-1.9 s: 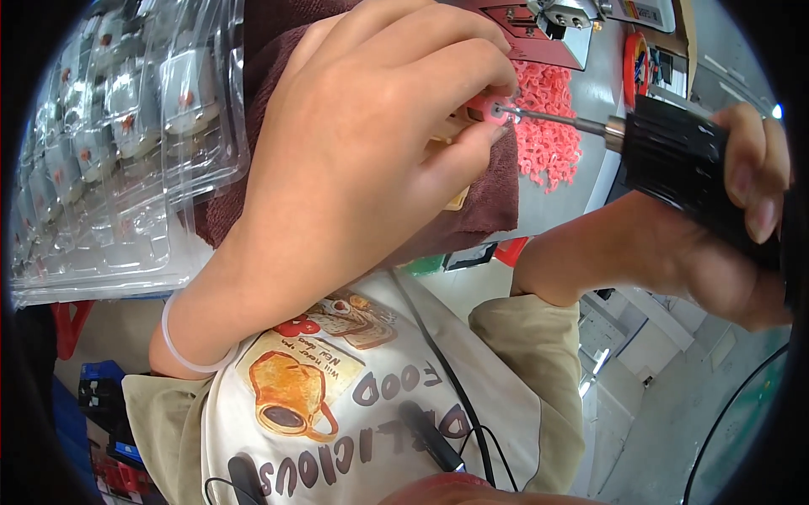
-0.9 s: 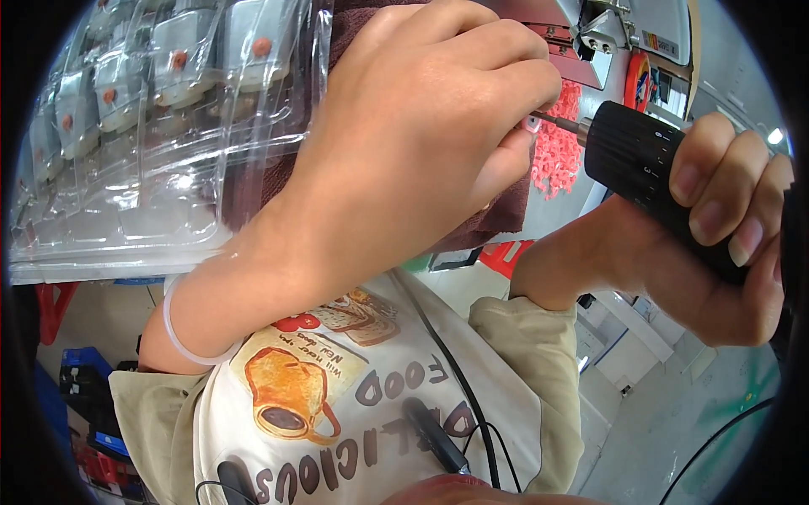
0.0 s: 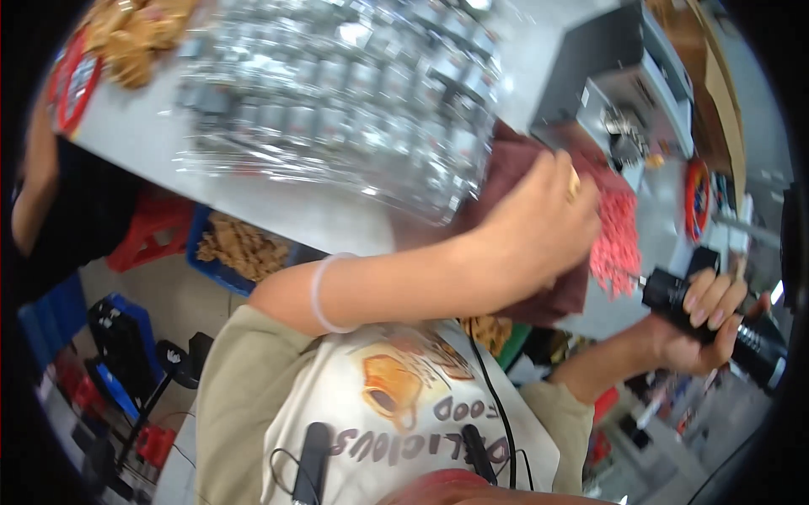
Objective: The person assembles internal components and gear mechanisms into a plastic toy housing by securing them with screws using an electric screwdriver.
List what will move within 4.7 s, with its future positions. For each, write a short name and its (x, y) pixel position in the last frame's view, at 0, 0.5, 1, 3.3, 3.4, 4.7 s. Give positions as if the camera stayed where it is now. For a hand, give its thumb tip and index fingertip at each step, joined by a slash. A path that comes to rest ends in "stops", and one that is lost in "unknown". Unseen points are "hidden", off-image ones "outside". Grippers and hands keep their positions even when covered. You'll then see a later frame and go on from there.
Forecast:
black electric screwdriver: (708, 322) (697, 327) (677, 329) (655, 255) stops
beige plastic toy housing: hidden hidden hidden (541, 220) (541, 217) (554, 241)
right hand: (732, 331)/(762, 279) (712, 327)/(734, 293) (689, 308)/(695, 307) (549, 199)/(556, 163) (562, 201)/(571, 166) (610, 285)/(621, 272)

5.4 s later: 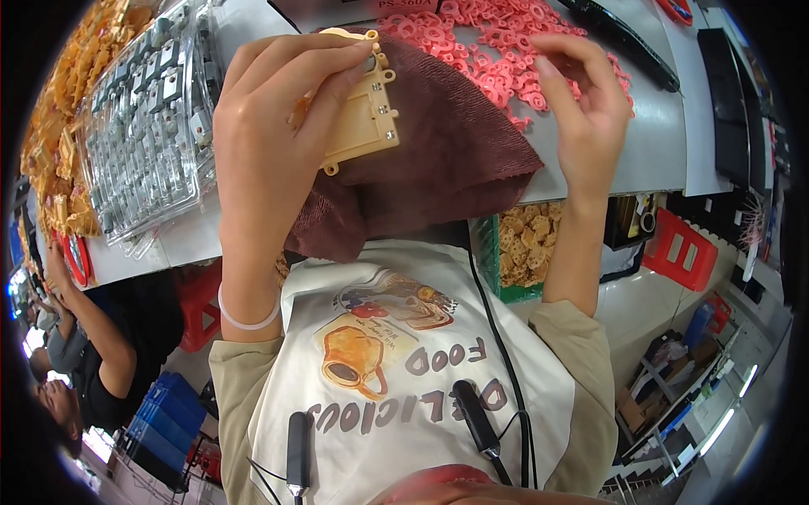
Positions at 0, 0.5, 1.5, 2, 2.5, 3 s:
beige plastic toy housing: (354, 104) (335, 101) (336, 96) (339, 95) (342, 95) (346, 94)
small grey motor: (365, 62) (345, 63) (348, 56) stops
pink plastic retaining ring: hidden hidden (480, 12) (332, 59) (335, 57) (347, 55)
left hand: (349, 80)/(357, 48) (360, 148)/(346, 16) (377, 126)/(316, 13) unknown
right hand: (538, 60)/(533, 43) (436, 31)/(441, 11) (483, 18)/(490, 11) (337, 58)/(351, 41) (326, 67)/(357, 42) (609, 39)/(620, 9)

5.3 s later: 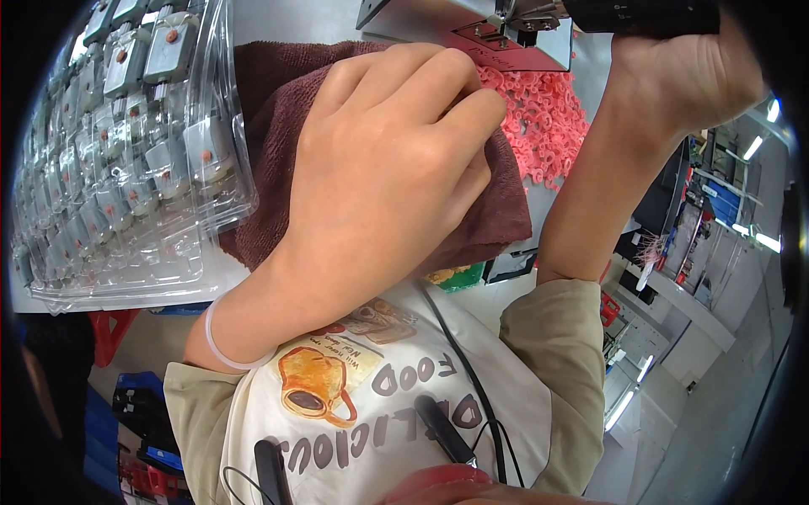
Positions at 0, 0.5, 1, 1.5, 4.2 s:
black electric screwdriver: hidden (653, 18) (689, 78) (677, 158) hidden

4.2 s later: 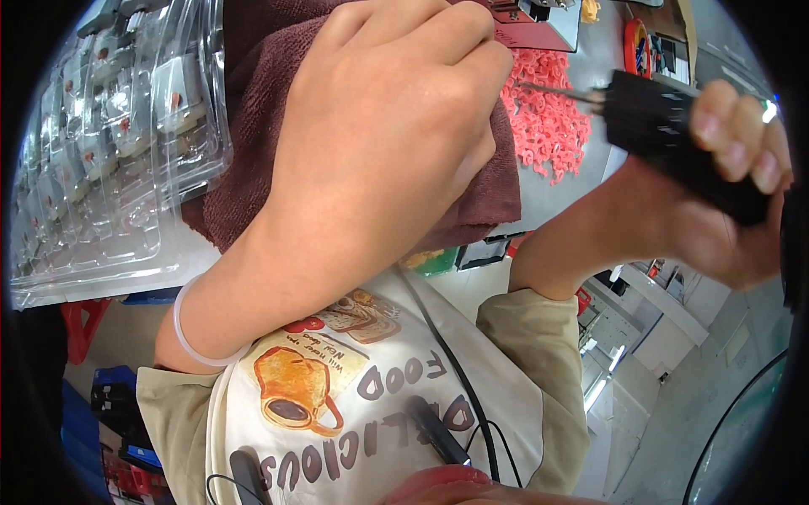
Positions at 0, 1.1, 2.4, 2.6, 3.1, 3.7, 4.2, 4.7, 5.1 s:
black electric screwdriver: hidden (674, 28) (641, 120) (637, 122) (623, 130) (730, 302) (708, 315) (691, 273) (691, 301)
beige plastic toy housing: hidden hidden (446, 110) (454, 114) (448, 117) (448, 162) hidden hidden hidden
left hand: (451, 104)/(482, 89) (462, 110)/(519, 64) (486, 140)/(504, 40) (493, 143)/(512, 42) (506, 150)/(526, 47) (450, 162)/(464, 80) unknown

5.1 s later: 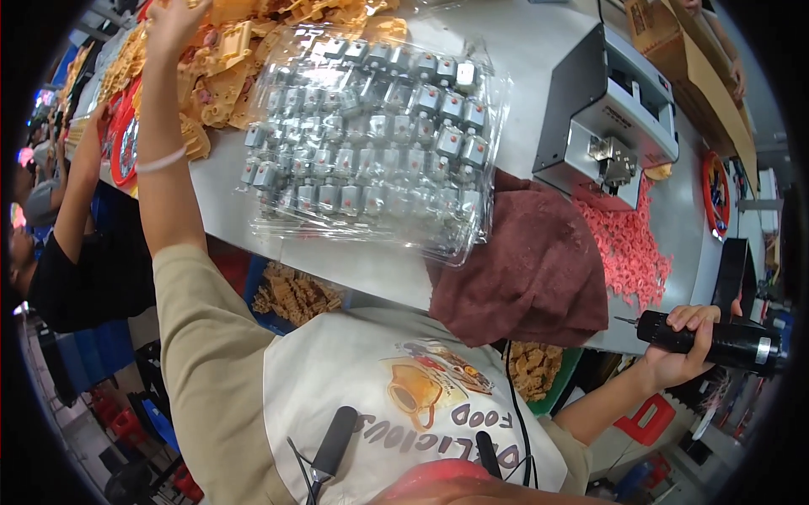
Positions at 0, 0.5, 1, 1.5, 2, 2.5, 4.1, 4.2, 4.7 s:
black electric screwdriver: (705, 340) (713, 294) (695, 240) (679, 242) stops
beige plastic toy housing: hidden hidden hidden hidden hidden (593, 268) (552, 256) stops
left hand: (195, 1)/outside (347, 94)/(363, 55) (424, 304)/(416, 295) (465, 298)/(476, 294) (473, 296)/(489, 295) (479, 307)/(501, 302) (566, 234)/(585, 223) (566, 233)/(585, 223) (560, 234)/(577, 230)
right hand: (707, 319)/(733, 293) (706, 268)/(720, 266) (676, 245)/(694, 236) (669, 181)/(669, 150) (720, 208)/(725, 194) (605, 245)/(599, 209) (626, 286)/(621, 274) (627, 288)/(622, 275) (637, 270)/(636, 256)

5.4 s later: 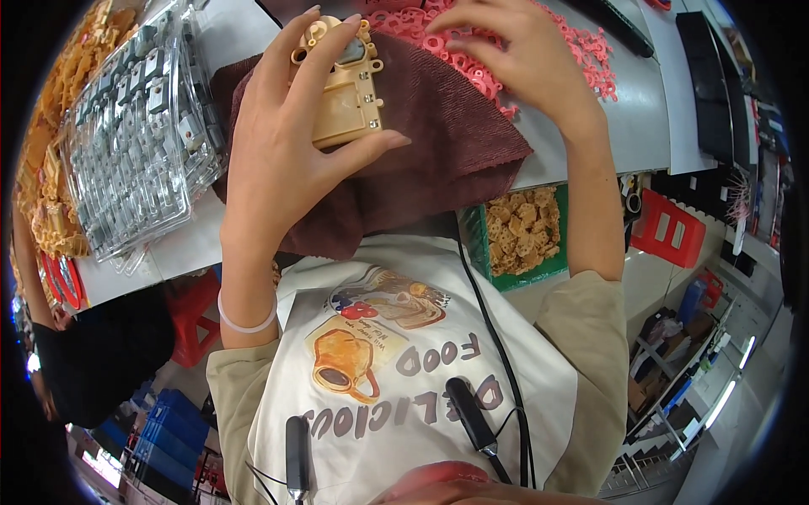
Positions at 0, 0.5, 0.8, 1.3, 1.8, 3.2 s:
black electric screwdriver: (611, 21) (611, 21) (611, 21) (611, 21) (611, 21) (597, 8)
beige plastic toy housing: (339, 86) (342, 92) (342, 92) (344, 83) (322, 84) (351, 97)
small grey motor: (351, 52) (353, 53) (355, 56) (357, 60) (333, 60) (349, 56)
pink plastic retaining ring: hidden hidden (438, 46) (330, 48) (337, 53) (348, 57)
left hand: (386, 137)/(366, 22) (365, 89)/(352, 23) (344, 74)/(342, 33) (386, 118)/(338, 9) (396, 118)/(291, 18) (356, 63)/(358, 42)
right hand: (472, 33)/(460, 18) (446, 44)/(443, 18) (443, 50)/(449, 28) (349, 57)/(343, 36) (345, 49)/(341, 23) (613, 34)/(615, 9)

